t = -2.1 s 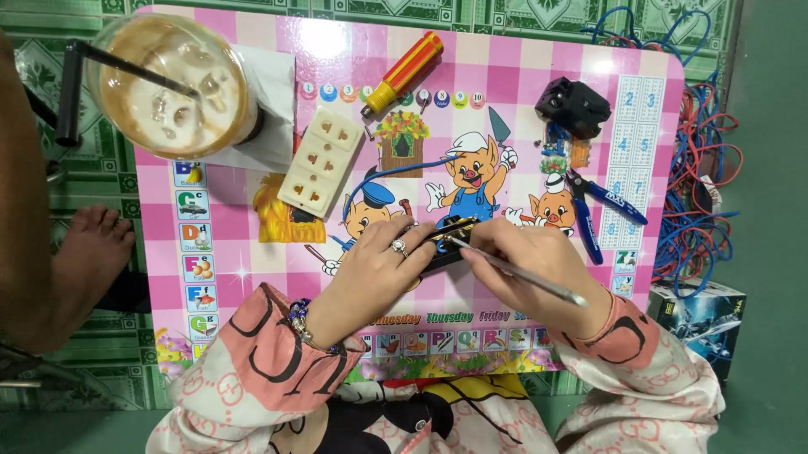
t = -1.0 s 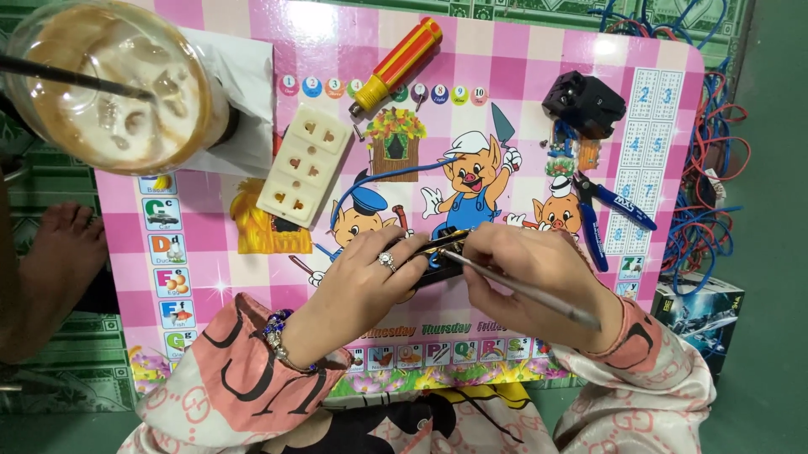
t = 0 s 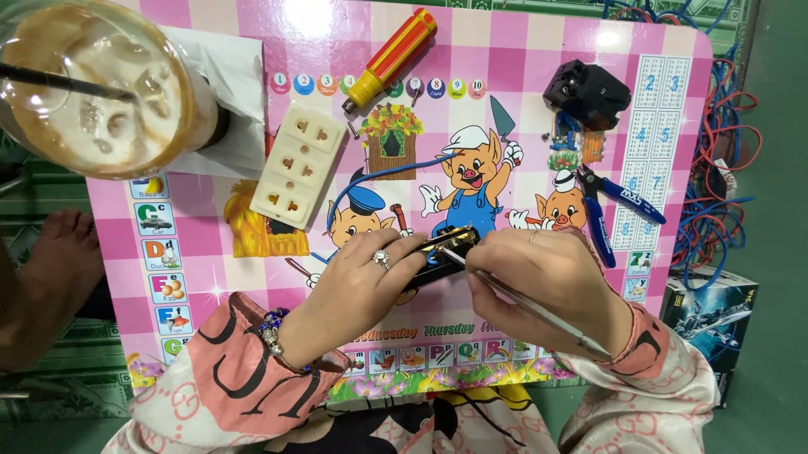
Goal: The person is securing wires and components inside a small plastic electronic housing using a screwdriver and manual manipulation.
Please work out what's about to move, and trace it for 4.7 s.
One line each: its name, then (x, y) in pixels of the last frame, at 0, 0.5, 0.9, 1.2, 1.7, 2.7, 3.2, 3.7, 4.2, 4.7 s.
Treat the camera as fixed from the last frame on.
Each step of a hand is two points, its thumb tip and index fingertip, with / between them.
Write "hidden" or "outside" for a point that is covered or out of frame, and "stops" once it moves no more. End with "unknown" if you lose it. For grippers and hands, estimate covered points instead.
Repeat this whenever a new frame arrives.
thin metal screwdriver shaft: (525, 301) (575, 277) (485, 214) (468, 202) (456, 191) (474, 227) (615, 245) (547, 350) (528, 351) (518, 355)
left hand: (421, 266)/(430, 253) (416, 281)/(424, 262) (423, 275)/(434, 265) (423, 276)/(435, 266) (429, 279)/(438, 271) (425, 275)/(437, 265) (417, 287)/(425, 268) (426, 277)/(438, 267) stops
right hand: (466, 268)/(466, 274) (560, 254)/(557, 253) (505, 230)/(506, 214) (444, 266)/(455, 258) (458, 270)/(467, 264) (509, 256)/(519, 242) (580, 254)/(580, 239) (484, 298)/(499, 303) (487, 296)/(495, 296) (472, 289)/(481, 291)

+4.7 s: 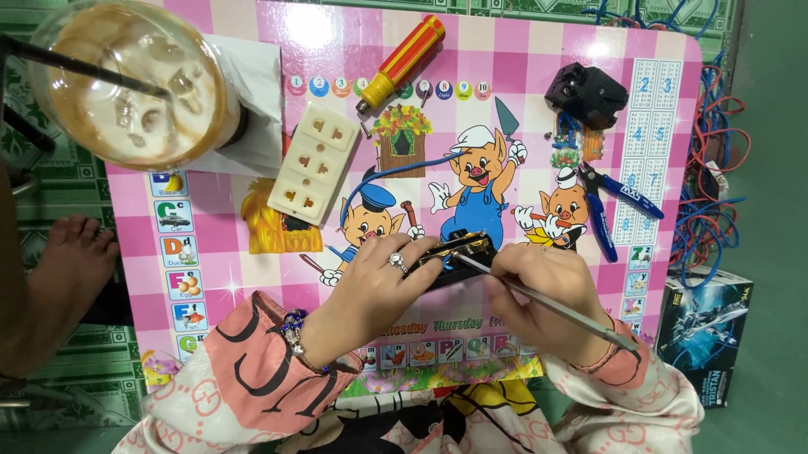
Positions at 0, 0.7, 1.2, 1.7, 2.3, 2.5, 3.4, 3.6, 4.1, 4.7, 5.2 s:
black plastic socket housing: (454, 259) (452, 259) (462, 258) (444, 258) (442, 266) (442, 269) (448, 266) (449, 264) (451, 253) (447, 232) (443, 230)
thin metal screwdriver shaft: (545, 300) (527, 273) (481, 191) (443, 206) stops
short blue wire: hidden hidden hidden hidden hidden hidden hidden hidden (451, 267) (450, 257) (450, 251)
right hand: (485, 274)/(493, 276) (476, 256)/(474, 264) (510, 219)/(513, 210) (470, 253)/(468, 245) (468, 242)/(482, 248) (464, 253)/(474, 253) (474, 258)/(470, 221) (462, 287)/(461, 248) (436, 276)/(453, 267) (442, 250)/(456, 259) (447, 244)/(456, 254)

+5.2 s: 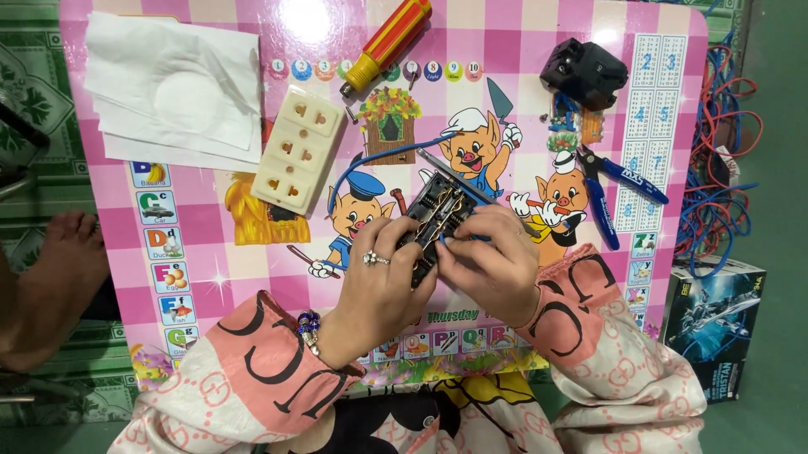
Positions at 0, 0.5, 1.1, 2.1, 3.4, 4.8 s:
black plastic socket housing: (436, 219) (433, 219) (436, 219) (455, 224) (451, 238) (457, 239)
short blue wire: (443, 241) (440, 238) (449, 236) (466, 235) hidden (442, 250)
left hand: (435, 254)/(422, 249) (437, 253)/(421, 247) (436, 257)/(421, 248) (446, 273)/(441, 229) (444, 308)/(432, 248) (447, 303)/(447, 256)
right hand: (439, 233)/(449, 244) (440, 235)/(449, 239) (467, 228)/(460, 228) (469, 238)/(475, 242) (447, 270)/(453, 285) (449, 273)/(449, 277)

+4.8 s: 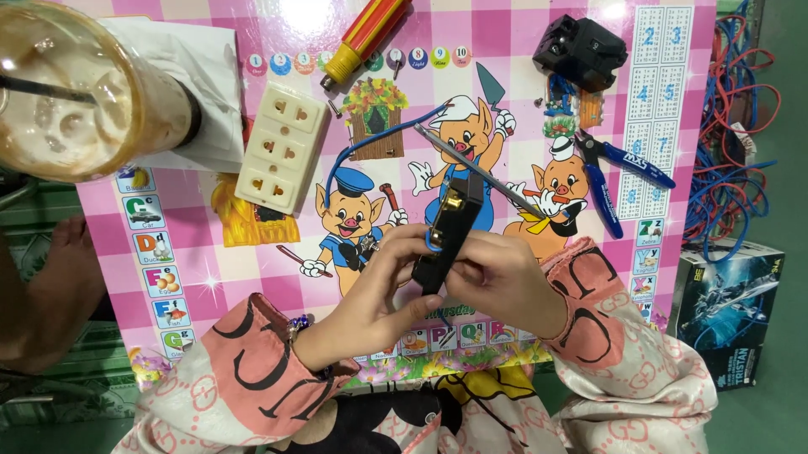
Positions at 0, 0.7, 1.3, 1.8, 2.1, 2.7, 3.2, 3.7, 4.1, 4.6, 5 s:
black plastic socket housing: (447, 232) (447, 255) (428, 251) (424, 246) (421, 254) (436, 228) (428, 224) (425, 219) (426, 226) stops
short blue wire: (432, 243) hidden hidden hidden hidden (458, 236) (447, 231) (445, 230) (445, 240) (454, 247) (450, 238)
left hand: (438, 298)/(436, 250) (429, 304)/(451, 271) (423, 296)/(447, 260) (425, 295)/(439, 259) (425, 297)/(443, 264) (427, 293)/(437, 261) (432, 274)/(437, 253) (428, 271)/(433, 249) (425, 285)/(430, 252) (428, 273)/(435, 259) (425, 268)/(436, 261)
right hand: (440, 267)/(440, 271) (481, 277)/(459, 263) (470, 257)/(458, 246) (471, 253)/(455, 235) (472, 258)/(458, 242) (461, 258)/(478, 237) (440, 235)/(449, 237) (441, 230)/(448, 228) (466, 232)/(457, 244) (458, 259)/(460, 244) (450, 243)/(460, 228)

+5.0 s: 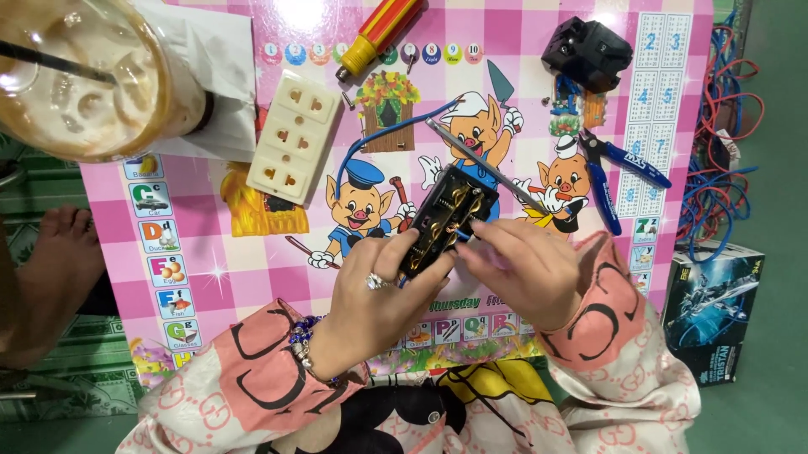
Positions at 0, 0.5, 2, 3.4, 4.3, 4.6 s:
black plastic socket housing: (446, 219) (441, 216) (430, 185) (443, 179) (441, 181) (444, 169)
short blue wire: (463, 235) (462, 236) (456, 194) (437, 231) (445, 282) (435, 237)
left hand: (438, 264)/(450, 257) (440, 263)/(449, 248) (457, 243)/(445, 212) (458, 251)/(433, 201) (451, 252)/(433, 202) (419, 232)/(416, 188)
right hand: (462, 240)/(474, 225) (466, 238)/(463, 238) (474, 184)/(460, 184) (448, 239)/(428, 255) (440, 263)/(445, 277) (435, 256)/(443, 276)

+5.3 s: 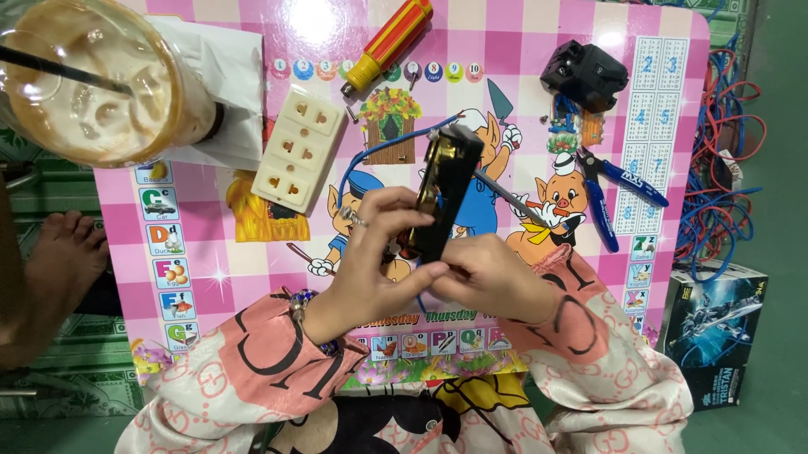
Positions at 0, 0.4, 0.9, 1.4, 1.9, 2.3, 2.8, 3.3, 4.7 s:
black plastic socket housing: (443, 192) (446, 217) (436, 217) (434, 216) (445, 209) stops
short blue wire: (422, 300) (479, 233) (457, 230) (453, 230) (464, 230) (465, 228) (464, 228) (466, 223) (475, 219)
left hand: (446, 265)/(429, 215) (450, 270)/(453, 247) (447, 255)/(448, 241) (450, 269)/(449, 240) (463, 225)/(455, 224) (460, 218)/(455, 224) (462, 219)/(454, 222) (462, 217)/(457, 222) (461, 228)/(455, 221)
right hand: (432, 265)/(447, 281) (473, 238)/(476, 228) (455, 223)/(462, 220) (464, 224)/(466, 224) (471, 228)/(471, 227) (469, 228)/(470, 226) (472, 228)/(470, 227) (474, 222)/(472, 217) (496, 216)/(487, 202)

